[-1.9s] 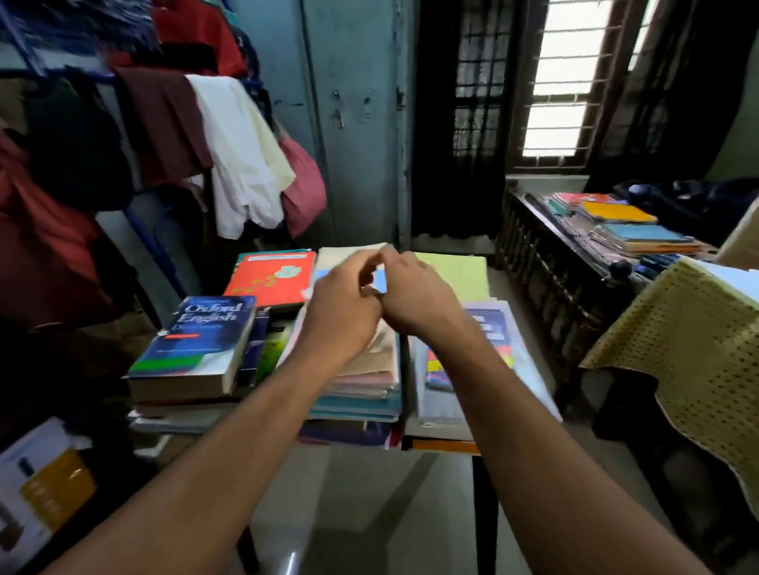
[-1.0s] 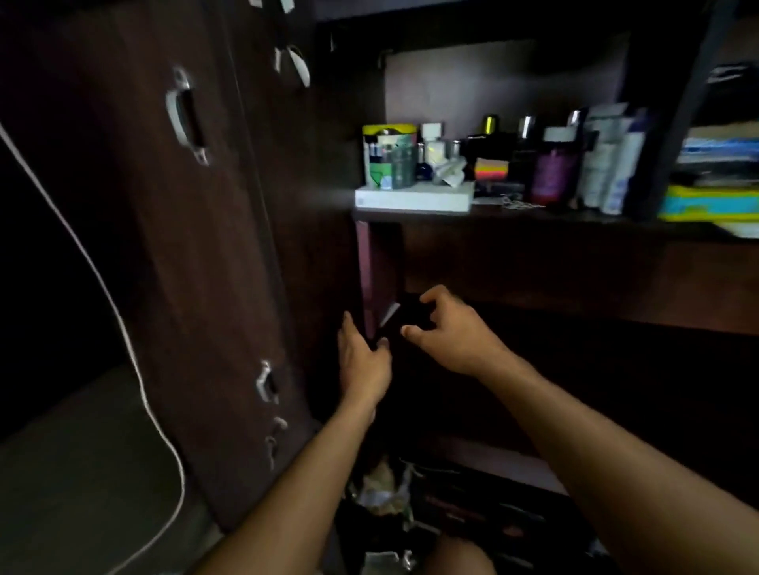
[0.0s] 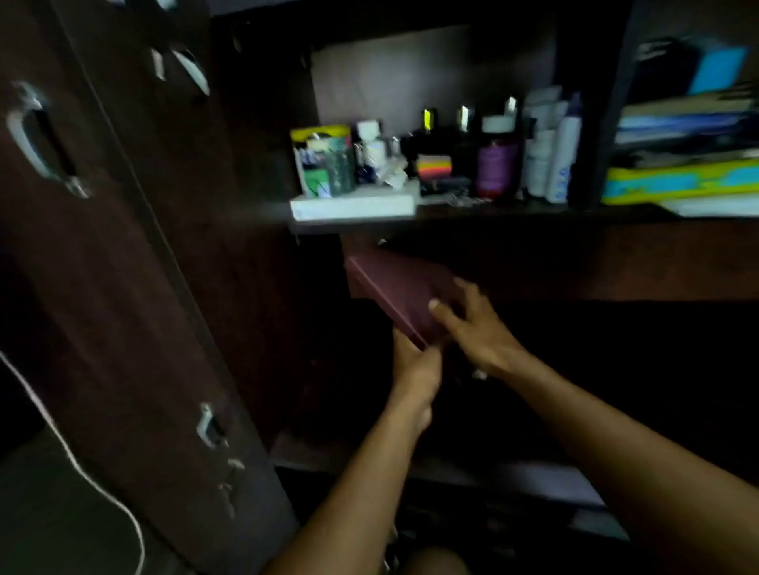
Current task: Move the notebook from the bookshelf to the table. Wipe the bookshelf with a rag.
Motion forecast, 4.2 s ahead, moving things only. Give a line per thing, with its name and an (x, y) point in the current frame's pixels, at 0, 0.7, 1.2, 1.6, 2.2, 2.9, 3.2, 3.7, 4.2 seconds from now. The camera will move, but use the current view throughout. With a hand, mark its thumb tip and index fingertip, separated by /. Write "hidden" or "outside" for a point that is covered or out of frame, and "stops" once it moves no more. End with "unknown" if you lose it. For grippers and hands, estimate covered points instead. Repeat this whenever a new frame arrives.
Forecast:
blue striped rag: hidden hidden hidden hidden hidden hidden outside outside (741, 133)
left hand: (446, 329)/(425, 308) outside unknown

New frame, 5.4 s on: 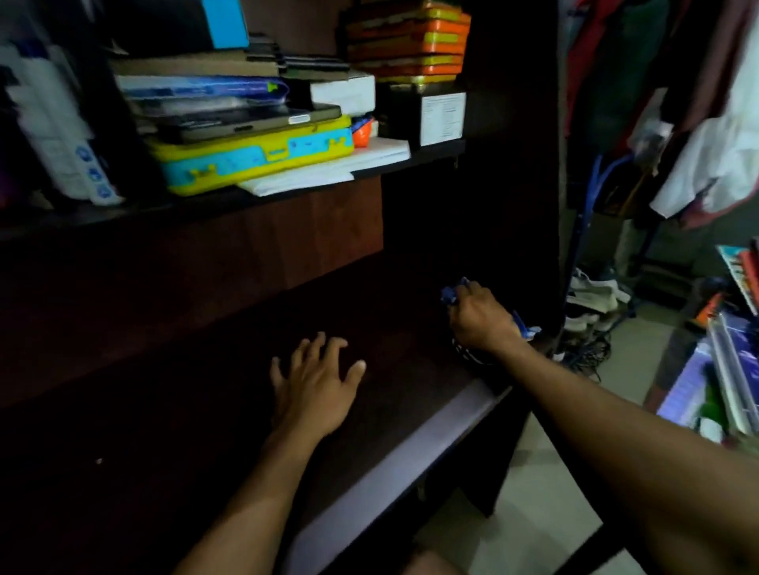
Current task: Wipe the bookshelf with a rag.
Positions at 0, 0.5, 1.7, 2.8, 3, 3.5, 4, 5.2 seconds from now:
blue striped rag: (474, 315) (429, 293) (389, 290) (442, 305) (380, 338) (483, 328) (399, 398) (326, 281)
left hand: (358, 360)/(342, 339) (279, 329)/(252, 309) (271, 336)/(268, 332) (280, 359)/(272, 341) (264, 352)/(261, 334) (278, 393)/(271, 370) (265, 412)/(262, 381) (168, 329)/(128, 305)
right hand: (455, 308)/(462, 302) (402, 287)/(407, 277) (368, 284)/(368, 281) (419, 291)/(420, 294) (348, 335)/(352, 330) (454, 316)/(461, 311) (372, 406)/(362, 370) (316, 270)/(324, 255)

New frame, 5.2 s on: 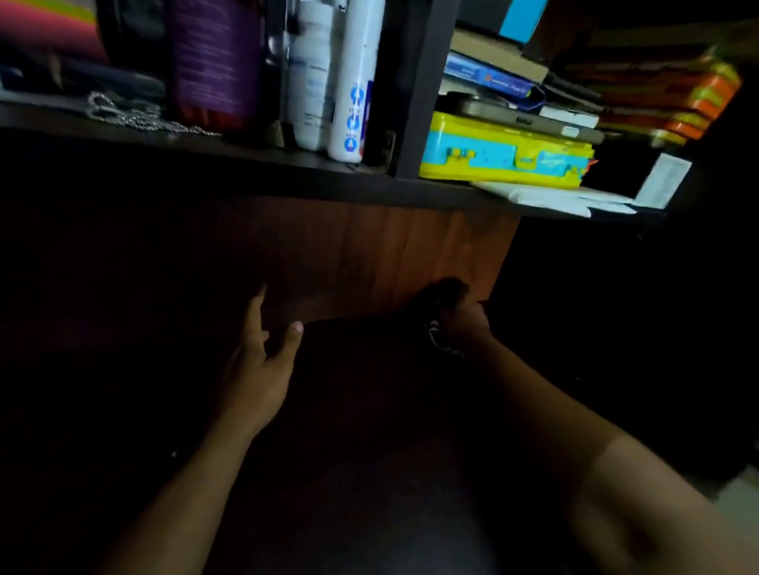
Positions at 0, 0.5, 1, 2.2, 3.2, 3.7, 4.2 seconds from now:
blue striped rag: (446, 318) (454, 289) (461, 261) (411, 313) (415, 341) (387, 420) (341, 384)
left hand: (295, 318)/(259, 277) (312, 333)/(281, 287) (318, 336)/(299, 305) (312, 332)/(299, 314) (341, 351)/(330, 329) (319, 331)/(321, 330) (319, 325)/(317, 330)

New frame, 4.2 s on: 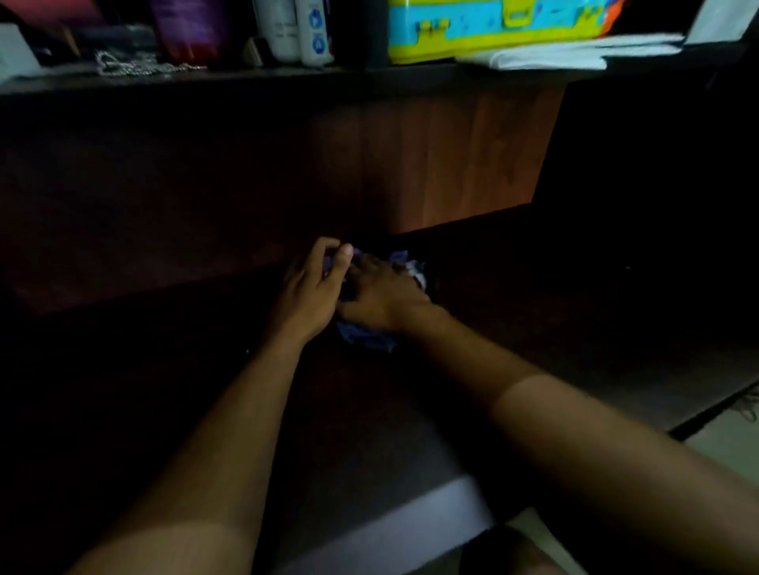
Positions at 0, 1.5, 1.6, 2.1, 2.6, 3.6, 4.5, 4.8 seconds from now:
blue striped rag: (377, 296) (433, 379) (473, 360) (455, 268) (359, 273) (366, 331) (238, 303) (218, 340)
left hand: (343, 242)/(346, 249) (362, 354)/(359, 317) (319, 342)/(309, 315) (247, 297)/(238, 296) (232, 287)/(223, 262) (263, 478)/(234, 447) (246, 438)/(213, 393) (208, 453)/(205, 447)
right hand: (327, 295)/(340, 257) (380, 396)/(397, 338) (423, 372)/(437, 327) (411, 281)/(431, 247) (320, 280)/(331, 255) (330, 353)/(320, 304) (201, 331)/(185, 291) (171, 361)/(159, 337)

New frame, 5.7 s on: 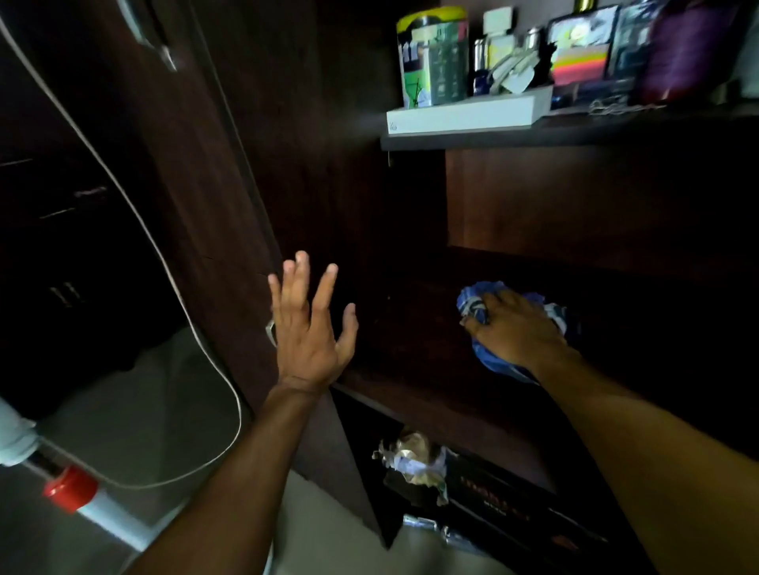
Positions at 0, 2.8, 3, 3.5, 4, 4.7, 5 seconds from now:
blue striped rag: (508, 326) hidden hidden (508, 223) (500, 240) (411, 262) (394, 239)
left hand: (344, 297)/(322, 258) (529, 310)/(517, 287) (506, 290)/(498, 275) (493, 293)/(481, 275) (487, 301)/(483, 281) (350, 271)/(358, 262) (347, 278)/(360, 264)

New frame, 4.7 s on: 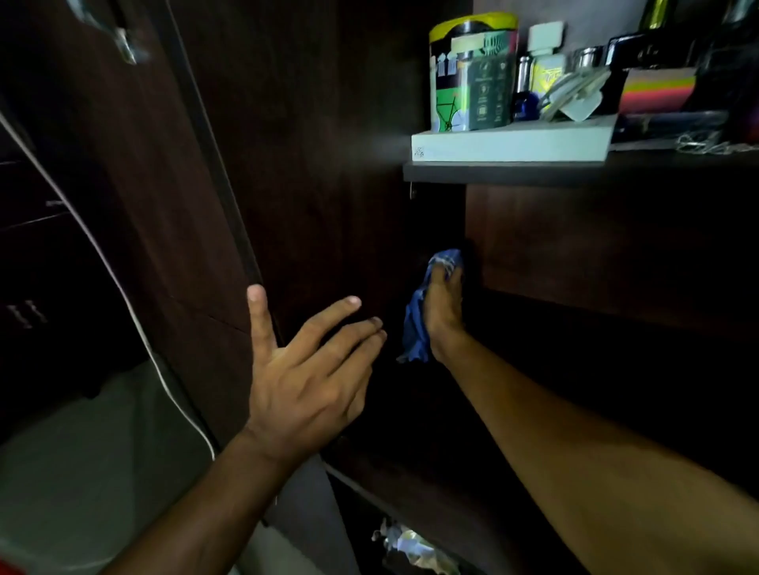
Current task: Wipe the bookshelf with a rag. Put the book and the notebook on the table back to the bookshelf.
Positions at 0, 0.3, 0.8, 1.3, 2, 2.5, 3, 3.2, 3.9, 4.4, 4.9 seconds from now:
blue striped rag: (427, 306) (411, 281) (341, 512) (398, 538) hidden outside hidden hidden hidden hidden hidden
left hand: (363, 333)/(373, 320) (358, 340)/(376, 324) (374, 430)/(380, 357) (368, 289)/(386, 282) unknown
right hand: (441, 259)/(440, 260) (405, 261)/(429, 254) (373, 410)/(329, 419) (338, 421)/(399, 313) unknown

